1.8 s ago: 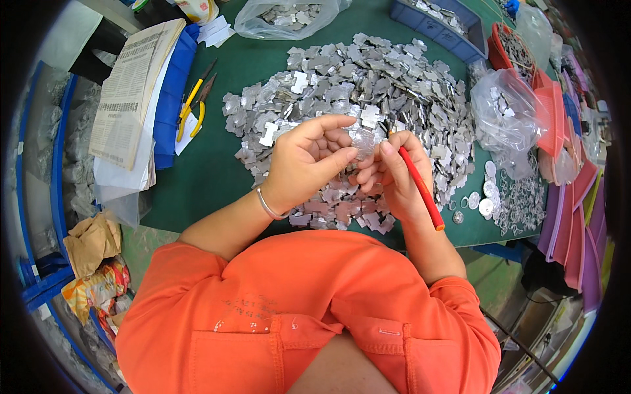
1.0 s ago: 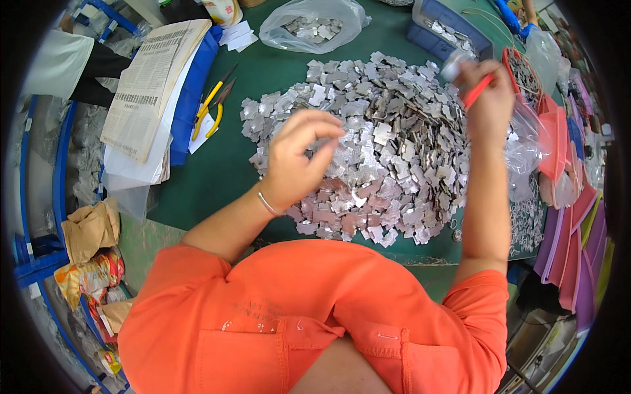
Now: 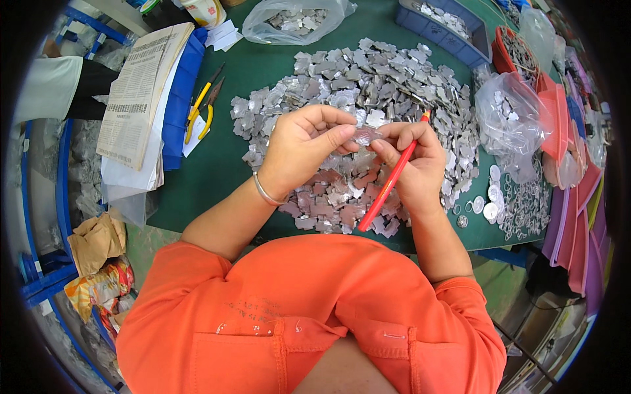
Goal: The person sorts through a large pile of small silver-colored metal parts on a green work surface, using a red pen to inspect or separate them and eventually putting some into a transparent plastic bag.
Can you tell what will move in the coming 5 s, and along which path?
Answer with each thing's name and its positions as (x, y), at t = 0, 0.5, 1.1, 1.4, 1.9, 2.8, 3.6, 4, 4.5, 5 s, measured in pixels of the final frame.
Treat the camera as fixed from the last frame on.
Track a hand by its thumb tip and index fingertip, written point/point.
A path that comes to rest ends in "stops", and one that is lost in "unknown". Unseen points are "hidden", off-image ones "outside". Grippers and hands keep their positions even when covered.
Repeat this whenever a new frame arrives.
red pen: (393, 174) (397, 183) (412, 182) (401, 182) (523, 127) (398, 176) (419, 181) (403, 190) (477, 145) (392, 176)
left hand: (349, 129)/(351, 121) (352, 142)/(357, 139) (351, 143)/(352, 130) (350, 146)/(353, 134) (325, 101)/(326, 92) (362, 150)/(362, 135) (352, 151)/(355, 145) (344, 147)/(351, 152) (316, 88)/(312, 83) (357, 138)/(362, 135)
right hand: (377, 144)/(399, 146) (384, 151)/(404, 159) (384, 145)/(396, 149) (384, 149)/(406, 149) (532, 114)/(535, 127) (379, 149)/(402, 149) (395, 143)/(404, 148) (406, 149)/(422, 157) (480, 120)/(488, 131) (377, 154)/(396, 151)

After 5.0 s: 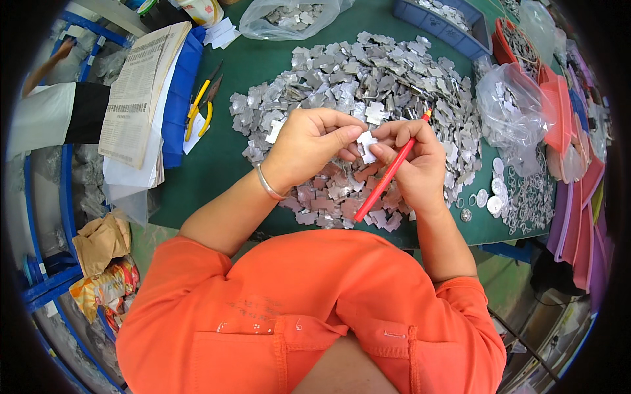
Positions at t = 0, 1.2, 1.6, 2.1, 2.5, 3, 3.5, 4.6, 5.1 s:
red pen: (392, 168) (427, 202) (405, 177) (427, 163) (416, 180) (401, 181) (416, 183) (406, 171) (414, 174)
small silver metal plate: (367, 146) (361, 151) (371, 129) (376, 121) (375, 124) (360, 130) (269, 16) hidden hidden
left hand: (356, 131)/(362, 128) (357, 139)/(359, 132) (360, 126)/(363, 118) (361, 127)/(365, 123) (354, 130)/(359, 125) (344, 124)/(347, 115) (270, 21)/(265, 15) (356, 141)/(357, 118) (349, 146)/(352, 132)
right hand: (377, 147)/(396, 144) (381, 163)/(370, 158) (378, 139)/(387, 137) (390, 131)/(403, 123) (386, 139)/(397, 137) (377, 139)/(389, 140) (398, 139)/(405, 138) (374, 134)/(382, 121) (374, 144)/(385, 128)

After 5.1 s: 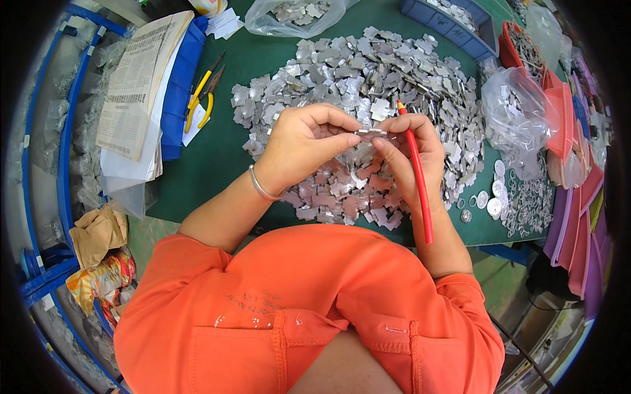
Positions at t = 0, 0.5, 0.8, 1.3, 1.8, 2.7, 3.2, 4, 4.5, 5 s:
red pen: (418, 173) (423, 150) (498, 73) (437, 155) (423, 162) (434, 169) (427, 173) (430, 179) (450, 183) (480, 155)
small silver metal plate: (371, 133) (382, 102) hidden hidden hidden hidden hidden hidden hidden hidden
small silver metal plate: hidden hidden hidden hidden (368, 119) (370, 130) (373, 125) (369, 138) (410, 115) hidden
left hand: (354, 143)/(357, 128) (339, 126)/(344, 107) (288, 84)/(288, 78) (305, 71)/(300, 63) (359, 124)/(361, 105) (348, 118)/(356, 121) (355, 136)/(354, 116) (353, 141)/(355, 136) (326, 120)/(334, 119) (297, 88)/(298, 73)
right hand: (379, 141)/(391, 126) (398, 108)/(403, 104) (473, 35)/(473, 37) (404, 118)/(408, 113) (376, 132)/(390, 118) (393, 130)/(411, 120) (396, 132)/(414, 123) (399, 135)/(410, 128) (427, 121)/(446, 126) (474, 106)/(478, 104)

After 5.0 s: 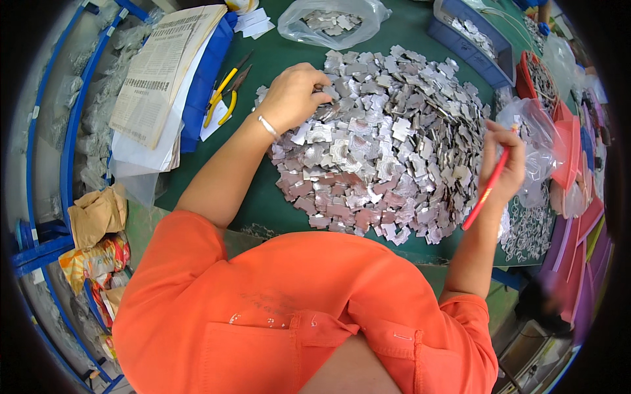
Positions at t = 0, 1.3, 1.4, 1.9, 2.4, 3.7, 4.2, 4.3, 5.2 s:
red pen: (490, 182) (422, 202) (423, 202) (426, 202) (431, 197) (439, 196) (420, 200) (419, 198) (426, 203)
left hand: (324, 97)/(327, 83) (374, 139)/(379, 139) (376, 142)/(380, 139) (377, 145)/(379, 147) (376, 149)/(380, 144) (375, 161)/(383, 155) (378, 147)/(382, 142) (379, 146)/(381, 139) (294, 87)/(286, 78)
right hand: (489, 136)/(494, 135) (405, 158)/(420, 161) (407, 158)/(422, 161) (399, 161)/(415, 157) (417, 152)/(419, 140) (416, 149)/(411, 145) (405, 161)/(419, 159) (405, 160)/(420, 158) (417, 160)/(426, 162)

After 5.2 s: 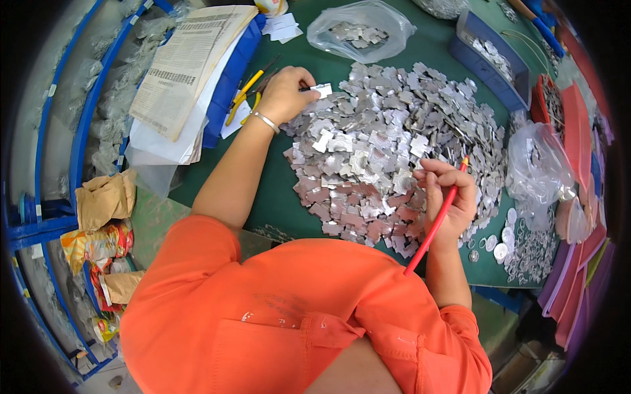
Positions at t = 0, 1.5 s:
red pen: (437, 219) (463, 161)
small silver metal plate: (321, 91) (297, 97)
left hand: (316, 96)/(309, 86) (302, 105)/(292, 92)
right hand: (432, 176)/(440, 179) (450, 126)/(458, 126)

